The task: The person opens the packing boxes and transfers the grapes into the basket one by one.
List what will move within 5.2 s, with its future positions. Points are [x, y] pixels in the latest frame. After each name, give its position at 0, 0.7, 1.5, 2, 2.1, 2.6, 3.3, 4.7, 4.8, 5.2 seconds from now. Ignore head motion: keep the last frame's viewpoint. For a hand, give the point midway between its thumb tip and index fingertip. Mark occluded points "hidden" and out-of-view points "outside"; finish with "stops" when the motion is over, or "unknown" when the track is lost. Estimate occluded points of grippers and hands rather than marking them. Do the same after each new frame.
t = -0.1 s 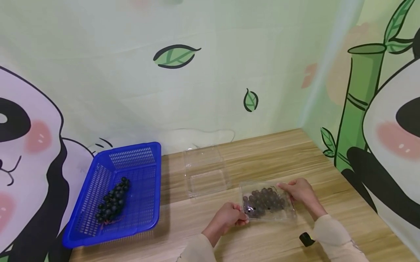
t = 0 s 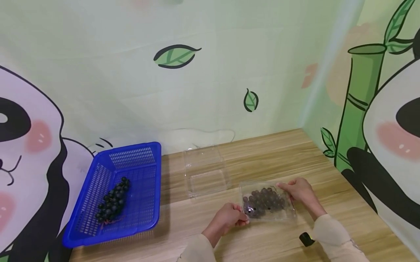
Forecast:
right hand: [275, 183] [272, 181] [271, 180] [272, 178] [272, 178] [270, 177] [254, 191] [240, 209] stops

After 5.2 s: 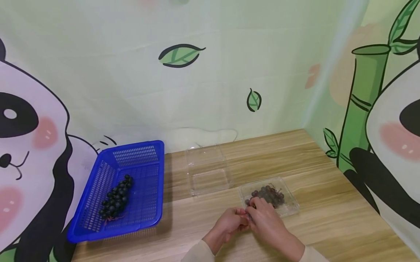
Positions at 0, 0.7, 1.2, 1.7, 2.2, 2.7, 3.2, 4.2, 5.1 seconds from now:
right hand: [243, 210] [243, 211] [244, 213] [244, 214] [244, 212] [243, 212] [245, 211] [247, 209] [265, 200]

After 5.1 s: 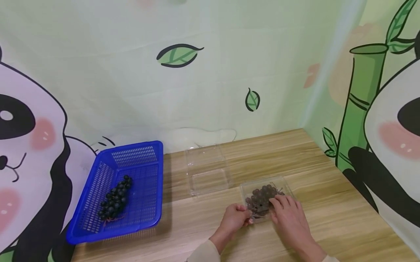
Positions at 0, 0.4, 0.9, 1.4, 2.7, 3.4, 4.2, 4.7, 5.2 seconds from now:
clear plastic clamshell box: [268, 199] [267, 199] [267, 198] [266, 197] [266, 196] [265, 191] stops
right hand: [264, 199] [276, 197] [278, 197] [279, 196] [280, 167] [272, 162] [270, 168] [269, 171] [270, 172]

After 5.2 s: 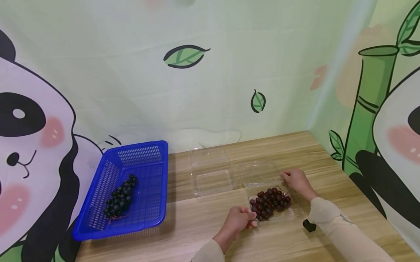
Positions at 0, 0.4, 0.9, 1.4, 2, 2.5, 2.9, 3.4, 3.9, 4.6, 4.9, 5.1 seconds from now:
left hand: [248, 208] [248, 208] [248, 207] [248, 207] [249, 207] [248, 207] [248, 207] [248, 206] [247, 201] [264, 191] [271, 189] [274, 187]
right hand: [275, 174] [275, 174] [274, 170] [281, 176] [286, 184] [287, 189] stops

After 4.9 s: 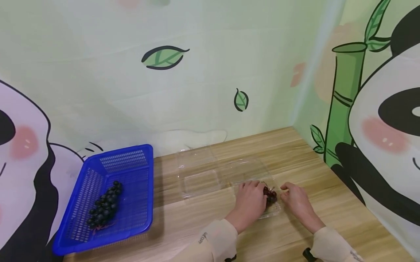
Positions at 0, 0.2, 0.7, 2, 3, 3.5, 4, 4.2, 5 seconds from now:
left hand: [258, 185] [261, 184] [266, 186] [264, 188] [265, 187] [265, 183] [266, 182] [265, 181] [262, 173]

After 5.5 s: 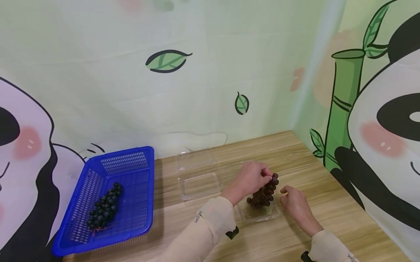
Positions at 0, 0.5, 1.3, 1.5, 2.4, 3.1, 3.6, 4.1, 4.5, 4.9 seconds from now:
bunch of red grapes: [263, 192] [265, 188] [267, 185] [267, 184] [264, 180] [260, 180] [252, 180] [247, 180] [241, 180] [232, 178]
left hand: [263, 173] [265, 171] [266, 165] [265, 164] [263, 161] [258, 160] [251, 161] [245, 161] [240, 160] [232, 159]

